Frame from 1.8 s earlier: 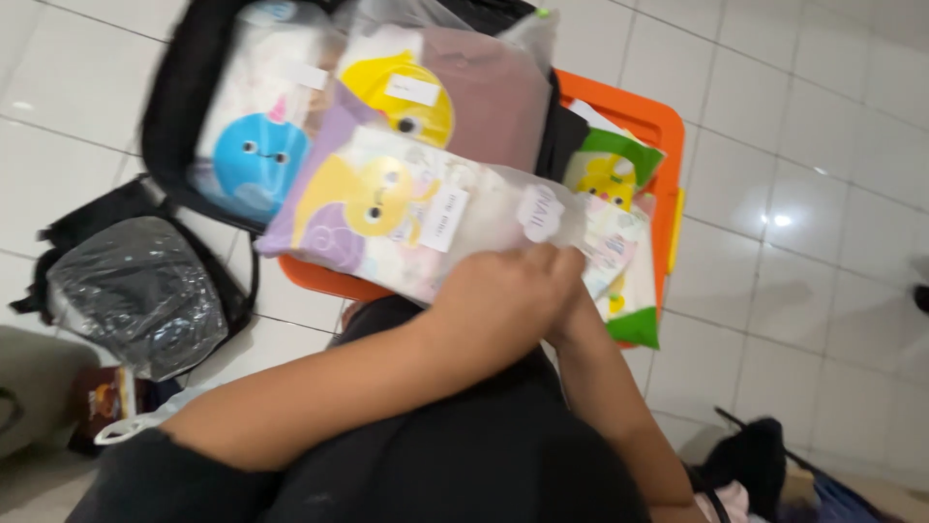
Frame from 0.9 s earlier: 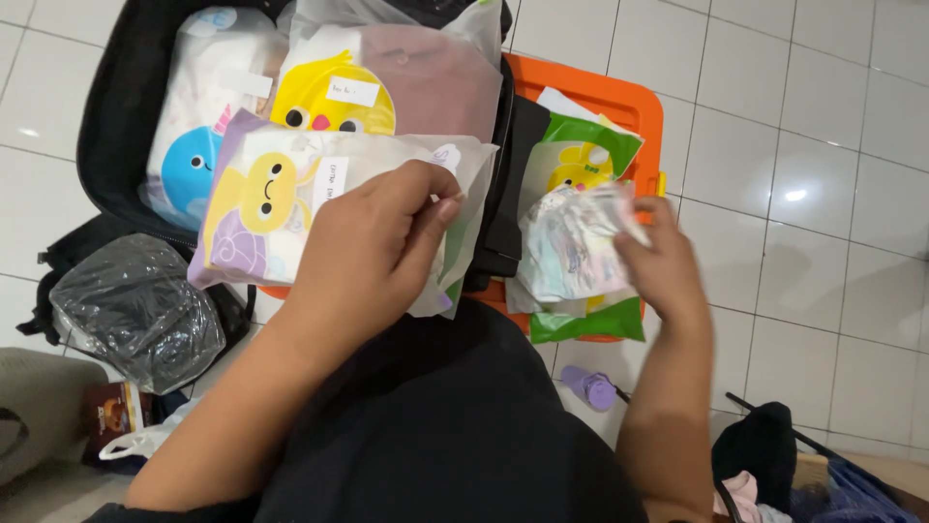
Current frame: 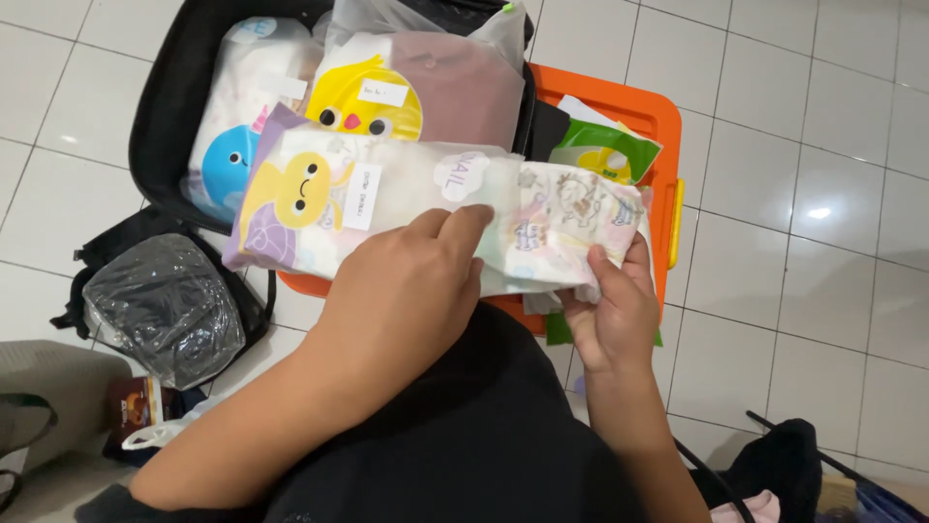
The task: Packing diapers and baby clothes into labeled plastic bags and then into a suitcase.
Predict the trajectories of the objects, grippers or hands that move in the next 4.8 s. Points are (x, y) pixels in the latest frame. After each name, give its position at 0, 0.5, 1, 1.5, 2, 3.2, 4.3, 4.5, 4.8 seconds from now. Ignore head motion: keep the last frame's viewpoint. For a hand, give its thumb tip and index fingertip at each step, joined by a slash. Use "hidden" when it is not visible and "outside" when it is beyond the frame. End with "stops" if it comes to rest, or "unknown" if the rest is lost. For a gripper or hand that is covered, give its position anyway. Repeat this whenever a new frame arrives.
purple snail-print zip bag: (370, 203) (360, 192) (351, 186) (386, 227) (369, 269) (342, 248) (339, 161) (345, 166) (330, 171)
folded printed diaper: (566, 228) (531, 270) (525, 259) (486, 237) (441, 256) (374, 256) (370, 174) (381, 182) (390, 190)
left hand: (471, 267)/(479, 219) (455, 260)/(482, 192) (443, 245)/(472, 178) (521, 325)/(548, 274) (495, 342)/(510, 315) (475, 364)/(481, 321) (254, 124)/(246, 83) (262, 128)/(224, 60) (335, 163)/(330, 85)
right hand: (595, 248)/(607, 213) (540, 304)/(522, 242) (532, 304)/(521, 222) (540, 295)/(506, 277) (509, 286)/(492, 248) (461, 286)/(450, 244) (427, 166)/(441, 127) (431, 178)/(435, 153) (448, 174)/(439, 169)

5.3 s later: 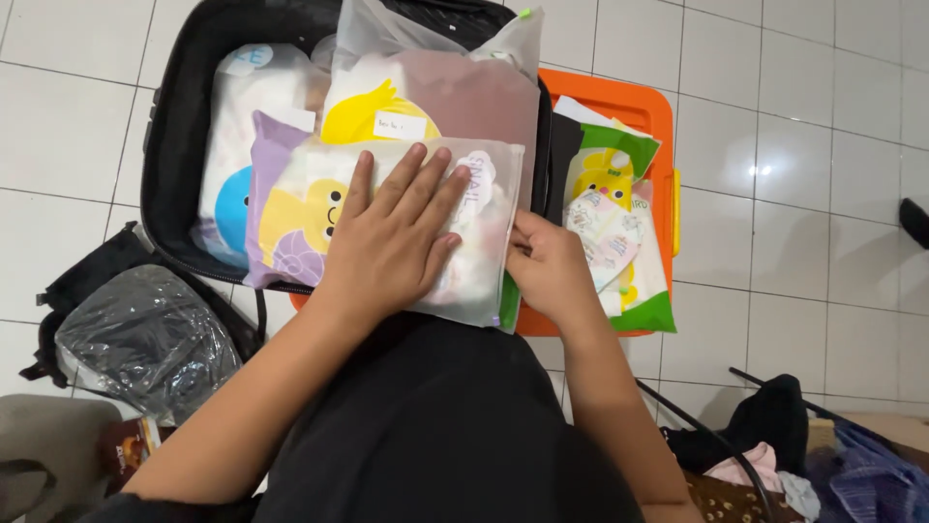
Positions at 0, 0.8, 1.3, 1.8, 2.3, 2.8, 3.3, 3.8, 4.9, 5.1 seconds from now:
purple snail-print zip bag: (385, 221) (379, 221) (383, 215) (409, 201) (400, 187) (392, 205) (378, 214) (355, 223) (352, 210) (344, 219)
folded printed diaper: (602, 237) (602, 237) (590, 245) (617, 223) (897, 148) (613, 115) (586, 177) (502, 240) (429, 212) (421, 219)
left hand: (456, 239)/(462, 171) (470, 244)/(462, 171) (510, 263)/(501, 188) (523, 256)/(522, 192) (499, 234)/(479, 203) (463, 203)/(444, 207) (428, 214)/(413, 218) (416, 240)/(407, 231) (466, 278)/(459, 276) (462, 281)/(456, 273)
right hand: (504, 245)/(488, 211) (489, 237)/(481, 205) (594, 206)/(604, 183) (639, 222)/(662, 207) (834, 193)/(811, 174) (634, 168)/(613, 158) (617, 212)/(620, 161) (556, 252)/(536, 199) (463, 249)/(439, 229) (460, 254)/(436, 244)

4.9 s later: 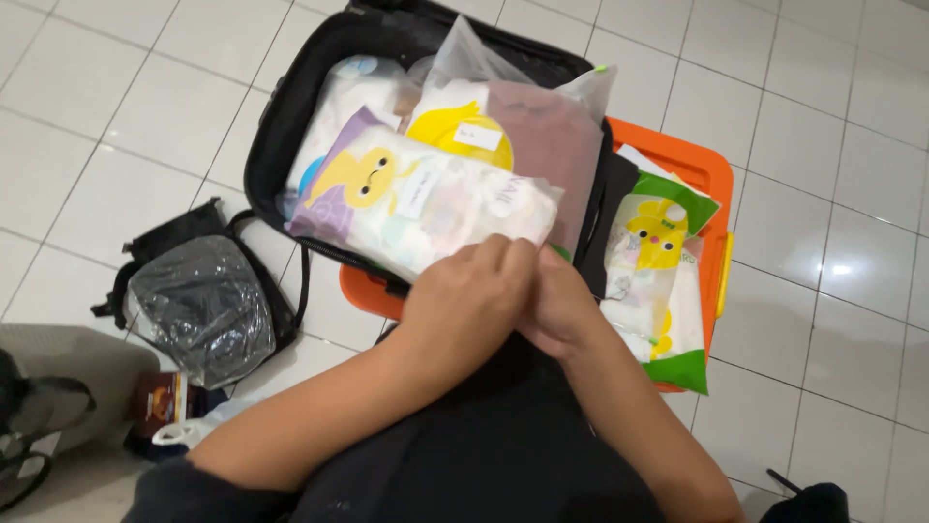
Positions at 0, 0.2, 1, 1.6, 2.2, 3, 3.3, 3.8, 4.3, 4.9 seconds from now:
purple snail-print zip bag: (424, 200) (415, 208) (425, 224) (413, 223) (488, 231) (557, 243) (565, 237) (548, 240) (500, 250) (477, 242)
folded printed diaper: (486, 221) (479, 225) (442, 237) hidden hidden hidden hidden hidden hidden hidden
folded printed diaper: (634, 298) (634, 298) (634, 298) (634, 298) (634, 298) (634, 298) (647, 311) (709, 317) (640, 380) (620, 337)
left hand: (512, 280)/(506, 275) (508, 282)/(504, 273) (515, 317)/(515, 300) (507, 318)/(509, 300) (569, 315)/(561, 304) (605, 286)/(605, 270) (616, 276)/(615, 258) (637, 293)/(633, 273) (588, 333)/(588, 332) (567, 315)/(567, 301)
right hand: (511, 260)/(491, 240) (508, 263)/(486, 252) (479, 326)/(474, 287) (407, 267)/(366, 227) (500, 301)/(488, 249) (617, 264)/(621, 217) (618, 276)/(627, 251) (690, 312)/(691, 241) (617, 334)/(585, 274) (678, 337)/(618, 297)

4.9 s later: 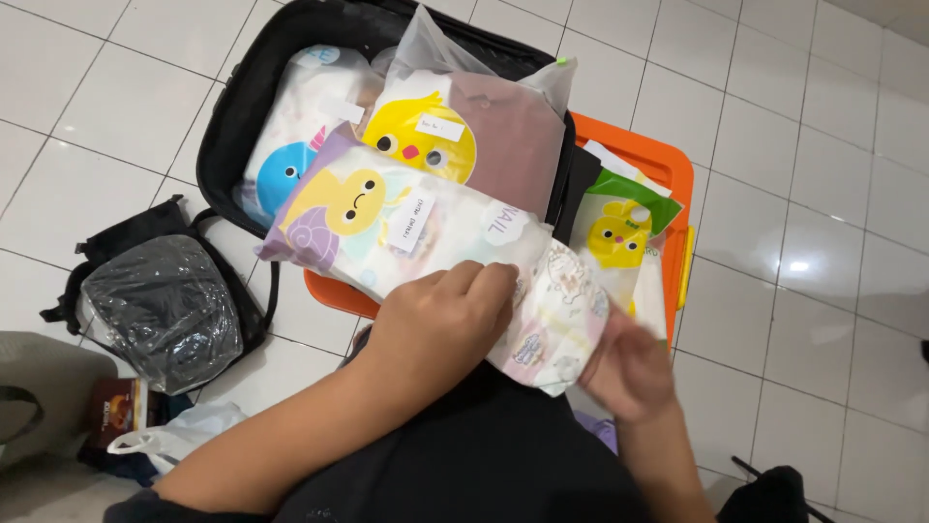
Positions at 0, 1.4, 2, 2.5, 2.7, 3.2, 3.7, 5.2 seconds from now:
purple snail-print zip bag: (406, 225) (392, 219) (402, 211) (393, 205) (397, 211) (395, 209) (394, 216) (252, 120)
folded printed diaper: (549, 317) (445, 249) (379, 234) hidden hidden hidden hidden hidden
left hand: (501, 298)/(500, 284) (497, 290)/(491, 282) (500, 313)/(495, 302) (481, 279)/(468, 278) (485, 294)/(476, 289) (481, 301)/(485, 284) (490, 315)/(487, 304) (206, 169)/(176, 171)
right hand: (616, 318)/(562, 282) (522, 293)/(524, 279) (402, 273)/(367, 237) (547, 297)/(533, 280) (515, 287)/(505, 267) (504, 273)/(487, 257) (496, 282)/(483, 262) (347, 86)/(331, 50)

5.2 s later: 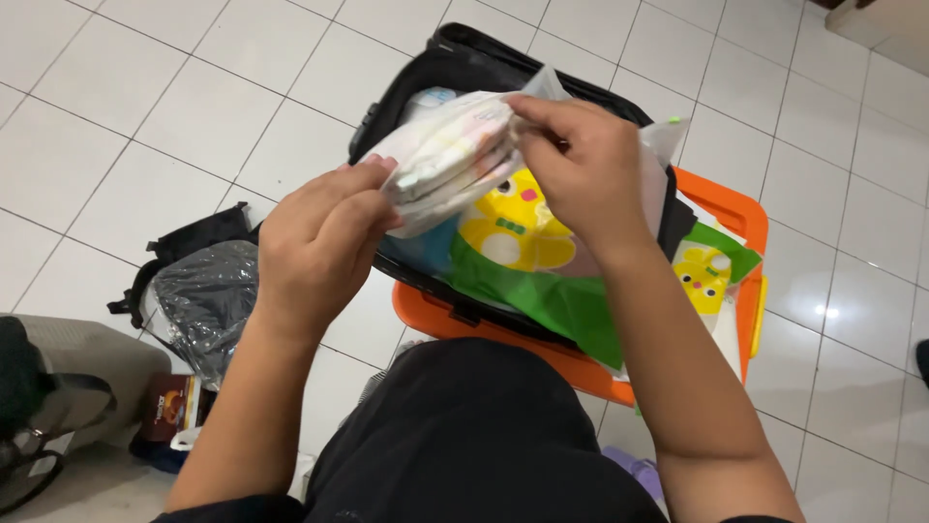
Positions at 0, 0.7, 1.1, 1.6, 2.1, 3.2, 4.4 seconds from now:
purple snail-print zip bag: (443, 163) (477, 190) (482, 184) (467, 182) (466, 190) (476, 213) (481, 227)
left hand: (402, 206)/(385, 208) (451, 226)/(435, 183) (529, 292)/(513, 284) (518, 308)/(505, 292) (453, 302)/(440, 289) (455, 292)/(456, 291) (462, 323)/(467, 321)
right hand: (523, 135)/(513, 102) (464, 239)/(456, 222) (514, 284)/(505, 240) (454, 228)/(438, 186) (535, 305)/(534, 287) (582, 258)/(583, 247) (505, 337)/(518, 332)

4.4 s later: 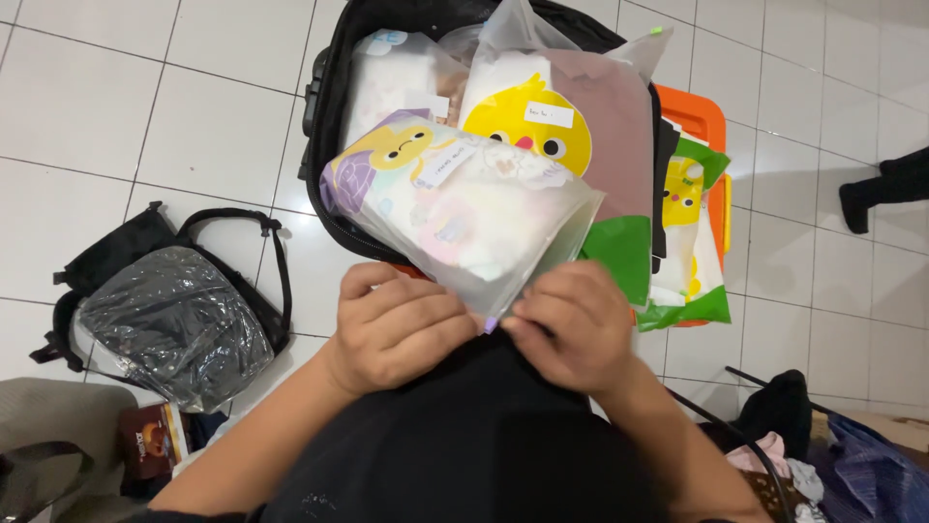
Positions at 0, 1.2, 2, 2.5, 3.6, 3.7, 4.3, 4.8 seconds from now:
purple snail-print zip bag: (462, 206) (469, 211) (480, 190) (427, 163) (425, 192) (424, 192) (415, 168) (440, 183)
left hand: (463, 319)/(468, 317) (505, 355)/(518, 352) (435, 238)/(412, 256) (344, 130)/(330, 110) (433, 150)/(423, 143) (436, 149)/(426, 146) (343, 86)/(349, 95) (430, 134)/(431, 131)
right hand: (508, 320)/(521, 313) (522, 343)/(512, 353) (505, 256)/(537, 213) (477, 166)/(493, 149) (443, 157)/(450, 127) (441, 167)/(447, 134) (459, 180)/(468, 162) (502, 178)/(512, 165)

